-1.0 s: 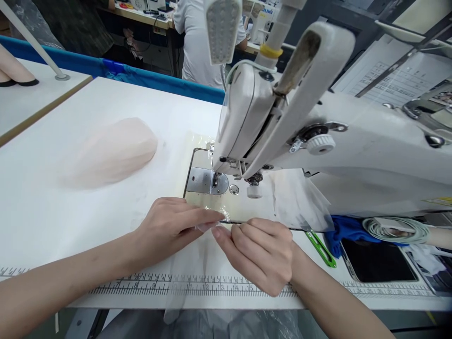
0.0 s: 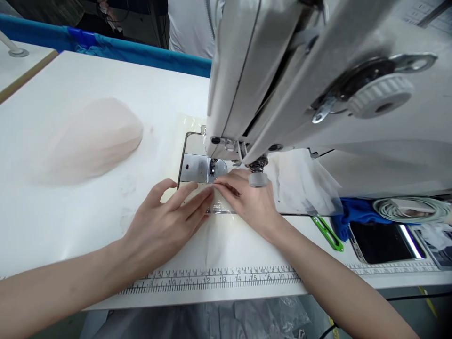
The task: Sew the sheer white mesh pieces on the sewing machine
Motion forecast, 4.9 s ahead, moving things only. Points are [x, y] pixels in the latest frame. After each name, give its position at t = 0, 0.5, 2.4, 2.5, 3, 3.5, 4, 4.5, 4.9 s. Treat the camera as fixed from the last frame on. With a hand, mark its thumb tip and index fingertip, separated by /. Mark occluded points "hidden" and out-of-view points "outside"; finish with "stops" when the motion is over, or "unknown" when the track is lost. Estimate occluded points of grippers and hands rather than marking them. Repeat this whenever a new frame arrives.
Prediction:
sheer white mesh piece: [211, 200] [213, 195] [210, 203] [213, 202] [215, 201] [214, 186] [212, 200] [212, 196] [212, 192]
left hand: [203, 208]/[215, 199] [202, 196]/[217, 186] [193, 222]/[193, 229] [203, 225]/[202, 218] [195, 205]/[207, 201] [193, 189]/[205, 190] [210, 207]/[207, 215] [196, 221]/[213, 207] [197, 208]/[213, 197]
right hand: [219, 183]/[218, 185] [226, 187]/[220, 184] [233, 208]/[233, 220] [233, 205]/[232, 215] [230, 207]/[227, 215] [236, 186]/[220, 180] [232, 202]/[221, 208] [229, 207]/[220, 217] [229, 201]/[217, 207]

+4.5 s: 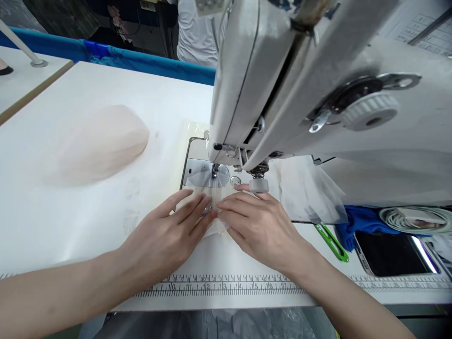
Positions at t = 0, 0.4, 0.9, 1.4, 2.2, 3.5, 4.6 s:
sheer white mesh piece: [213, 201] [214, 197] [214, 186] [213, 189] [212, 184] stops
left hand: [197, 225]/[214, 211] [198, 212]/[215, 202] [204, 195]/[217, 184] [207, 198]/[218, 190] [203, 193]/[217, 184] [202, 189]/[217, 181] [206, 195]/[215, 190]
right hand: [230, 212]/[221, 222] [230, 205]/[218, 212] [228, 190]/[219, 193] [226, 194]/[220, 196] [226, 190]/[220, 189] [229, 185]/[221, 188] [225, 194]/[218, 183]

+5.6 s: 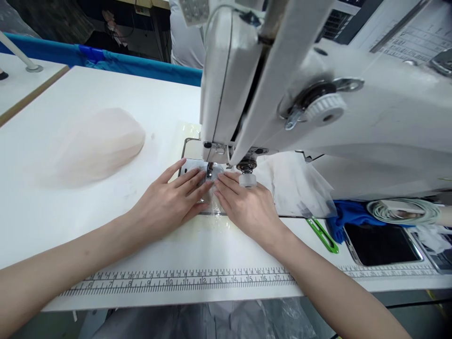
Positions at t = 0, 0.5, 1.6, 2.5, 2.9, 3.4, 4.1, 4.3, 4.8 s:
sheer white mesh piece: [211, 185] [210, 186] [207, 189] [206, 182] [206, 180] [206, 177] [206, 172] [206, 174] [198, 196]
left hand: [207, 201]/[212, 183] [208, 214]/[211, 186] [197, 206]/[206, 195] [200, 202]/[208, 188] [201, 200]/[206, 184] [204, 201]/[207, 183] [204, 186]/[206, 168] [198, 184]/[201, 169] [188, 191]/[184, 189]
right hand: [220, 190]/[219, 190] [220, 191]/[216, 187] [219, 200]/[213, 204] [216, 199]/[209, 194] [213, 199]/[210, 191] [213, 196]/[209, 188] [217, 189]/[217, 179] [218, 188]/[219, 182] [213, 195]/[213, 187]

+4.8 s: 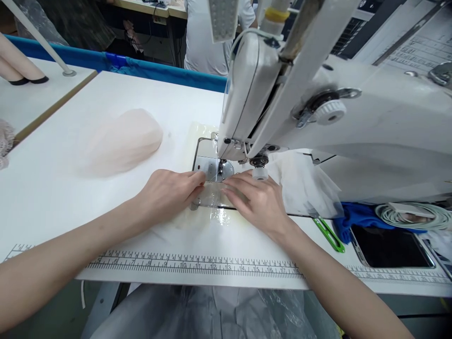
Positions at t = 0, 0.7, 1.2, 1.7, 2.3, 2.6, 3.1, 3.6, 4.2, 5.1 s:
sheer white mesh piece: [210, 190] [214, 195] [210, 203] [214, 203] [212, 202] [213, 203] [213, 208] [213, 199] [221, 190] [222, 188]
left hand: [201, 185]/[198, 184] [216, 195]/[215, 195] [215, 195]/[212, 194] [217, 188]/[223, 189] [215, 186]/[221, 188] [216, 189]/[217, 191] [212, 197]/[223, 196] [212, 198]/[212, 191] [215, 201]/[224, 192] [217, 192]/[228, 183]
right hand: [225, 189]/[225, 182] [217, 201]/[224, 189] [220, 197]/[220, 189] [223, 193]/[225, 193] [226, 193]/[220, 189] [225, 192]/[218, 192] [231, 211]/[226, 220] [224, 195]/[220, 198] [228, 180]/[227, 182] [238, 188]/[227, 181]

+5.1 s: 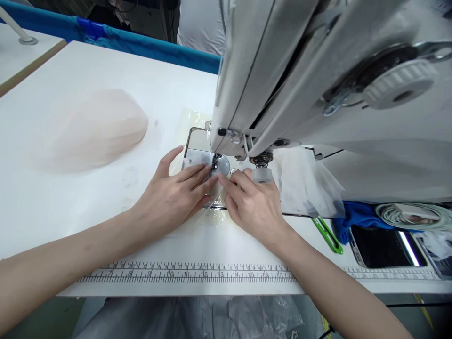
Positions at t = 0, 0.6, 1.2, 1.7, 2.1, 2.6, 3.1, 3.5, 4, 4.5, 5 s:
sheer white mesh piece: [215, 186] [215, 181] [211, 186] [211, 182] [214, 181] [213, 174] [211, 173] [211, 170] stops
left hand: [208, 191]/[221, 181] [207, 186]/[218, 175] [186, 189]/[196, 199] [209, 188]/[214, 187] [199, 195]/[218, 189] [203, 182]/[217, 175] [199, 186]/[212, 181] [200, 183]/[212, 179] [201, 180]/[214, 176] [202, 179]/[215, 174] [202, 179]/[217, 173]
right hand: [232, 186]/[220, 178] [231, 184]/[221, 178] [226, 186]/[217, 187] [225, 183]/[219, 188] [226, 191]/[220, 197] [224, 181]/[219, 180] [220, 188]/[217, 182] [220, 186]/[217, 178] [220, 183]/[218, 174] [220, 183]/[219, 178] [221, 182]/[220, 179]

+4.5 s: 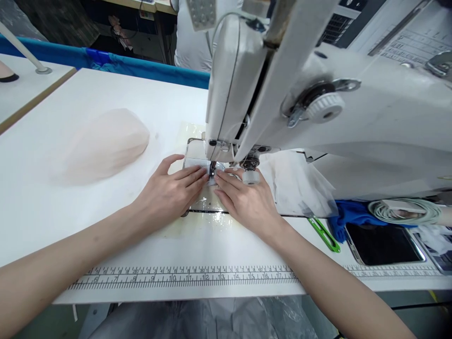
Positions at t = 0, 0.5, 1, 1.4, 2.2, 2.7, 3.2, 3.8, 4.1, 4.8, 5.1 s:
left hand: [201, 185]/[213, 180] [202, 185]/[215, 178] [196, 182]/[195, 181] [189, 178]/[210, 179] [191, 190]/[213, 182] [190, 190]/[213, 183] [188, 188]/[211, 178] [189, 188]/[210, 182] [189, 187]/[209, 176] [197, 187]/[213, 177] [199, 181]/[211, 173]
right hand: [218, 188]/[217, 184] [219, 187]/[219, 184] [230, 192]/[210, 193] [230, 195]/[212, 193] [230, 188]/[218, 178] [231, 187]/[220, 179] [224, 187]/[217, 190] [225, 187]/[217, 190] [225, 185]/[217, 188] [217, 193]/[214, 188] [216, 191]/[214, 184]

